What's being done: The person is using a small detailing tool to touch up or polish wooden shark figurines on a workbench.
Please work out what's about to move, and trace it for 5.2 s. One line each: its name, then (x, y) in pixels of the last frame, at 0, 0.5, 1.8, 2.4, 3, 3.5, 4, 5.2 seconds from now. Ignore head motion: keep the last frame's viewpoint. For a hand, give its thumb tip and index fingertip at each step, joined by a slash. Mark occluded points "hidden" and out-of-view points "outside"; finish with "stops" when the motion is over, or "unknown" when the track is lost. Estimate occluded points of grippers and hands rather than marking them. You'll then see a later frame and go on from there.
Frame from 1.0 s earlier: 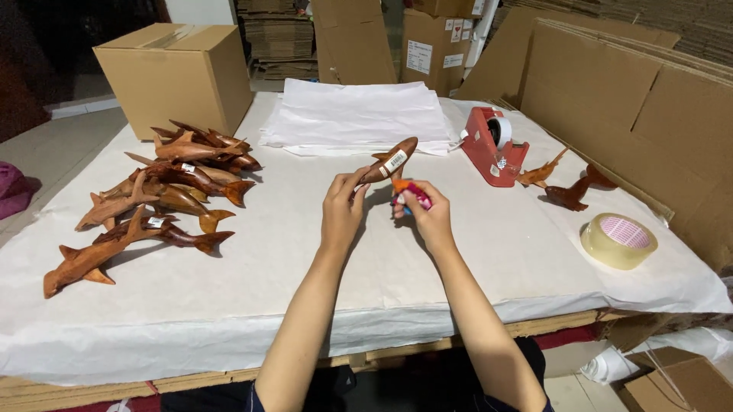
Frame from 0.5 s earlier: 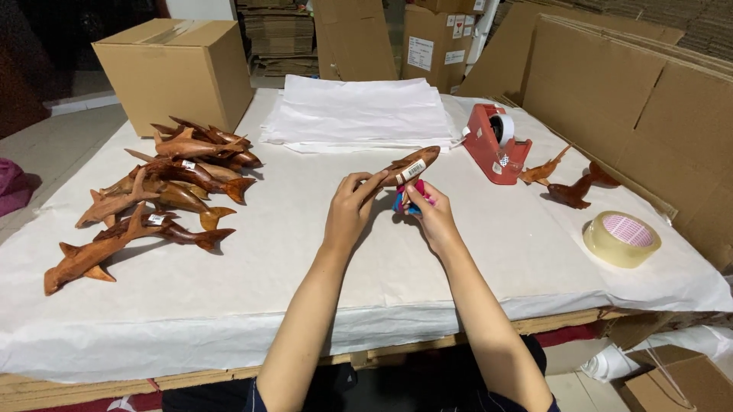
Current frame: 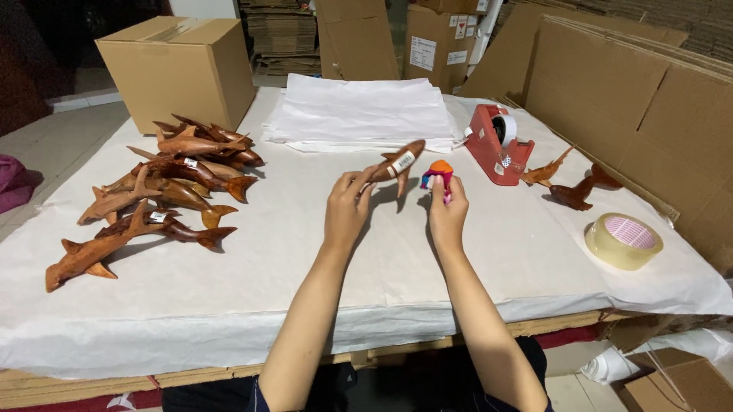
wooden shark figurine with barcode label: (395, 166) (392, 172) (390, 175) (405, 173) (409, 174) (401, 168) (398, 190) (396, 192)
pink and orange detailing tool: (440, 179) (412, 196) (392, 194) (423, 196) (413, 207) (443, 189) (420, 185) (393, 194)
left hand: (373, 185)/(375, 166) (373, 189)/(373, 172) (373, 190)/(369, 176) (381, 191)/(382, 175) (388, 191)/(386, 181) (379, 188)/(377, 175) (387, 199)/(386, 187) (384, 202)/(382, 191)
right hand: (436, 178)/(430, 175) (410, 197)/(397, 185) (391, 211)/(390, 219) (425, 177)/(418, 184) (421, 182)/(411, 197) (450, 179)/(439, 183) (414, 190)/(414, 173) (394, 199)/(389, 189)

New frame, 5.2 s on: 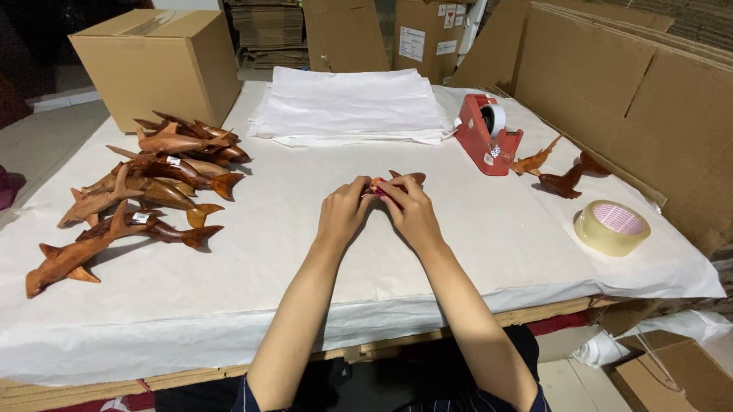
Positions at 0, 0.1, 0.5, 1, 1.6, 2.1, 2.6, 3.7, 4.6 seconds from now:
wooden shark figurine with barcode label: (385, 185) (386, 181) (395, 190) (399, 187) (395, 181) (393, 167) (392, 174) (391, 182) (389, 194)
pink and orange detailing tool: (381, 188) (386, 184) (433, 185) (443, 178) (438, 178) (435, 179) (388, 185) (418, 178) (406, 188)
right hand: (383, 193)/(378, 182) (390, 189)/(383, 180) (428, 182)/(428, 173) (442, 171)/(439, 172) (425, 177)/(432, 164) (426, 174)/(433, 166) (391, 196)/(379, 178) (415, 186)/(406, 175) (407, 193)/(398, 189)

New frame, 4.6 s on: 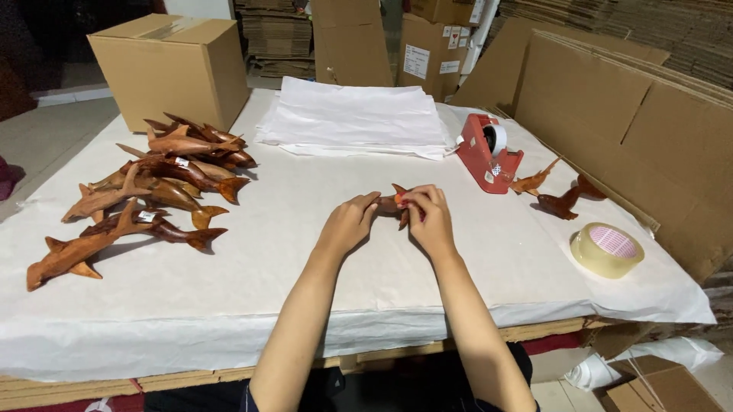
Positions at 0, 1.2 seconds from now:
pink and orange detailing tool: (408, 201) (426, 203)
right hand: (409, 206)/(400, 202) (438, 184)/(424, 181)

